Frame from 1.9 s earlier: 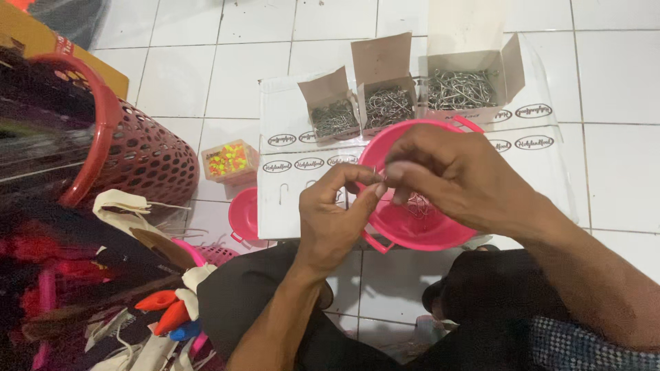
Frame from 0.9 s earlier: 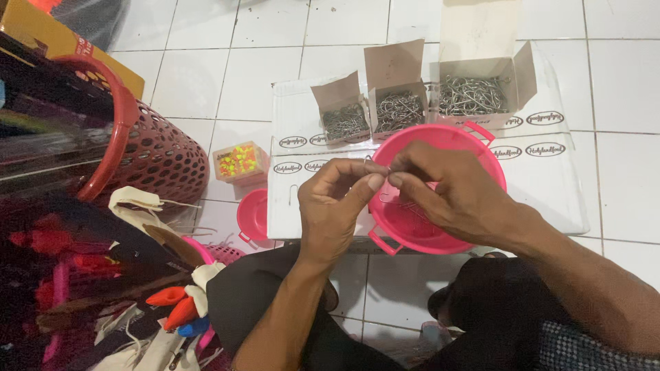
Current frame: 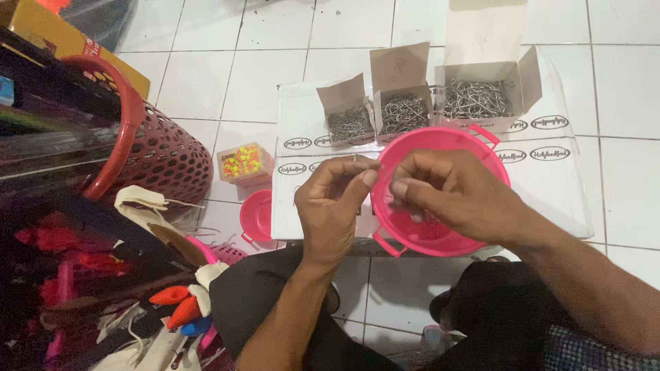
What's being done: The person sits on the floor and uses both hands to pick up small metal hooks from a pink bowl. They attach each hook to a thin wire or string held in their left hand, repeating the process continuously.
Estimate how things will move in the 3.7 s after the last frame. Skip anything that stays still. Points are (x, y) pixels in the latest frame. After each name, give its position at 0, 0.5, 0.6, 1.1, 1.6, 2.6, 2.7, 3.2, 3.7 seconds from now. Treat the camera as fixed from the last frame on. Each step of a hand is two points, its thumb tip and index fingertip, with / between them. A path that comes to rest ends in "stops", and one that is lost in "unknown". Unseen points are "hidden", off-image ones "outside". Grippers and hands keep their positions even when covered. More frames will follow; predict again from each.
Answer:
silver fishing hook: (359, 161) (316, 151) (307, 149) (259, 138) (309, 146) (352, 164) (351, 162) (367, 170) (388, 172)
left hand: (371, 174)/(367, 168) (351, 165)/(352, 161) (311, 153)/(300, 150) (274, 149)/(273, 147) (314, 158)/(310, 156) (359, 170)/(355, 168) (355, 171)/(354, 168) (376, 177)/(370, 171) (397, 183)/(393, 178)
right hand: (394, 185)/(395, 200) (394, 174)/(393, 171) (397, 161)/(395, 160) (356, 120)/(361, 126) (410, 189)/(412, 193) (411, 187)/(418, 183) (415, 187)/(419, 183) (427, 173)/(410, 163) (407, 198)/(399, 188)

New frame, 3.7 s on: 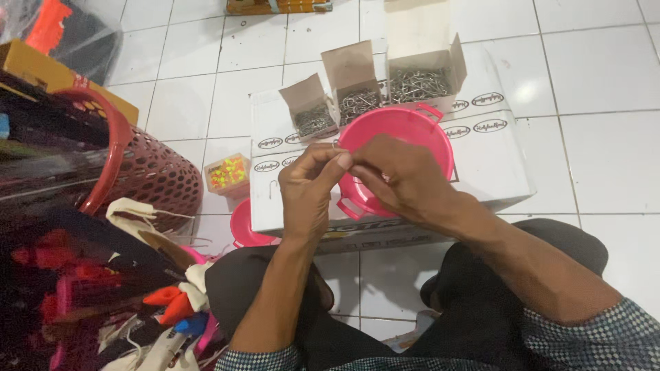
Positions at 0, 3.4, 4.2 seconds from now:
left hand: (348, 157)/(345, 154) (195, 306)/(196, 284) (347, 151)/(356, 150)
right hand: (355, 168)/(349, 161) (376, 163)/(373, 164) (369, 161)/(364, 149)

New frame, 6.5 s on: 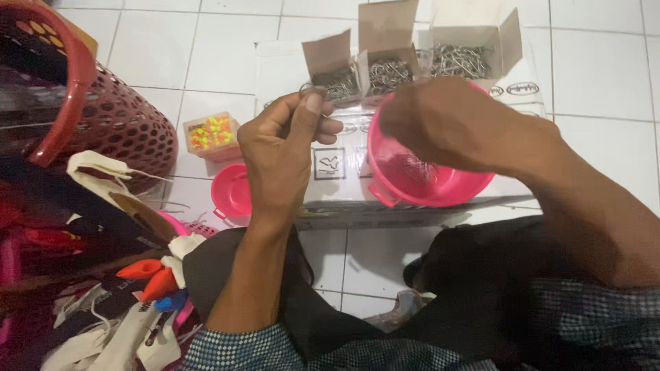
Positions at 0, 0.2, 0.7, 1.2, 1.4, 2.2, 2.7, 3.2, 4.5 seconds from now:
silver fishing hook: (308, 91) (343, 99) (369, 103) (405, 127) (423, 136) (421, 136) (425, 131) (335, 71) (352, 83)
left hand: (315, 96)/(329, 99) (348, 104)/(357, 116) (368, 110)/(377, 122) (406, 132)/(411, 129) (422, 139)/(427, 138) (423, 138)/(425, 133) (425, 132)/(426, 129) (342, 79)/(346, 83) (351, 84)/(353, 96)
right hand: (398, 126)/(407, 141) (414, 150)/(419, 154) (397, 144)/(405, 151) (440, 127)/(433, 139) (444, 123)/(436, 135) (447, 144)/(436, 151) (448, 147)/(442, 153) (421, 95)/(425, 102) (389, 162)/(396, 162)

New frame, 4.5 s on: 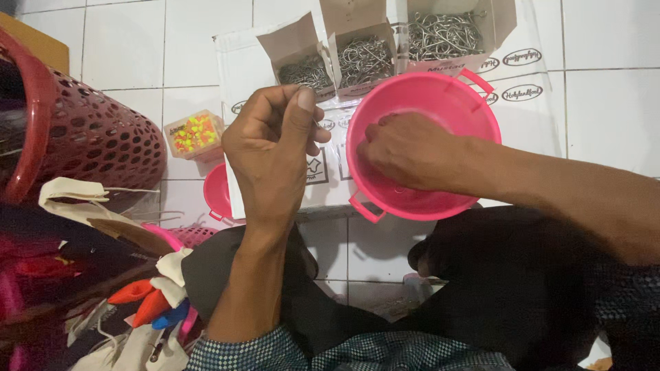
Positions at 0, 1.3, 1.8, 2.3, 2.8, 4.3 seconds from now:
silver fishing hook: (306, 90) (336, 102) (335, 103) (369, 122) (368, 124) (215, 80)
small silver fishing hook: hidden hidden hidden (413, 136) (395, 130) hidden
left hand: (303, 93)/(311, 103) (334, 107)/(335, 114) (334, 107)/(336, 115) (372, 129)/(371, 129) (376, 138)/(370, 134) (205, 84)/(228, 91)
right hand: (375, 156)/(383, 154) (387, 149)/(411, 147) (398, 140)/(402, 145) (423, 133)/(416, 133) (408, 127)/(397, 128) (316, 65)/(323, 66)

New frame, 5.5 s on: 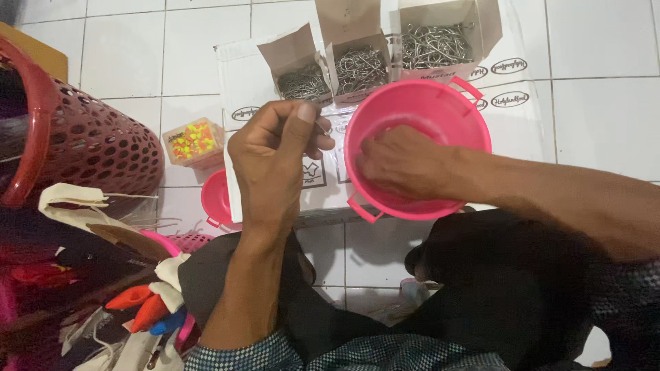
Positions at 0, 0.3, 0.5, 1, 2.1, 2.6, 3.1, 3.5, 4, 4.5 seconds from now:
silver fishing hook: (307, 104) (345, 125) (365, 130) (351, 124) (271, 97) (319, 107) (365, 139) (392, 144) (375, 133) (262, 93)
tangle of small silver hooks: hidden hidden hidden hidden hidden hidden (405, 153) (399, 159) (385, 156) hidden
left hand: (308, 105)/(319, 119) (348, 128)/(352, 136) (367, 137)/(360, 140) (350, 126)/(343, 132) (264, 99)/(261, 107) (317, 111)/(312, 116) (361, 139)/(369, 129) (391, 148)/(393, 148) (374, 133)/(380, 143) (255, 98)/(261, 83)
right hand: (375, 160)/(380, 163) (397, 139)/(401, 140) (392, 143)/(386, 135) (381, 147)/(379, 137) (330, 76)/(337, 87) (406, 150)/(399, 151) (419, 153)/(428, 165) (410, 157)/(418, 174) (397, 145)/(389, 138) (341, 69)/(355, 86)

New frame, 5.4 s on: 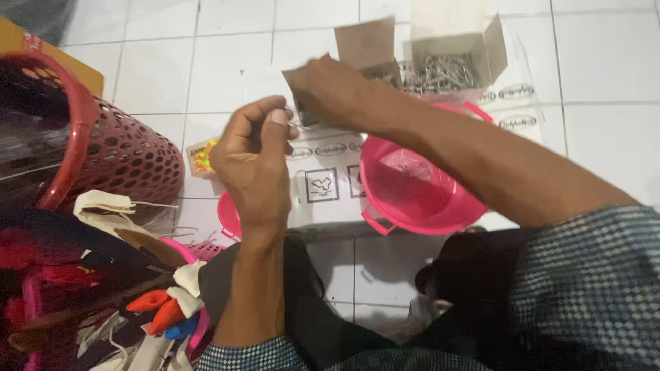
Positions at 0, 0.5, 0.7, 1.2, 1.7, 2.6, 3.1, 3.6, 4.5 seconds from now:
silver fishing hook: (286, 111) (318, 131) (327, 133) (362, 149) (364, 145) (277, 115) (315, 122) (337, 138) (401, 162)
small silver fishing hook: hidden hidden hidden (400, 155) (381, 144) hidden hidden hidden hidden
left hand: (278, 115)/(283, 106) (309, 127)/(309, 113) (321, 131)/(324, 119) (360, 149)/(366, 135) (364, 148)/(365, 146) (271, 114)/(265, 101) (307, 120)/(303, 107) (332, 136)/(340, 124) (398, 162)/(403, 163)
right hand: (306, 96)/(306, 99) (415, 159)/(419, 162) (411, 156)/(418, 166) (406, 155)/(411, 170) (392, 144)/(400, 169) (335, 97)/(345, 102) (406, 167)/(401, 173) (412, 163)/(422, 172) (430, 164)/(434, 188)

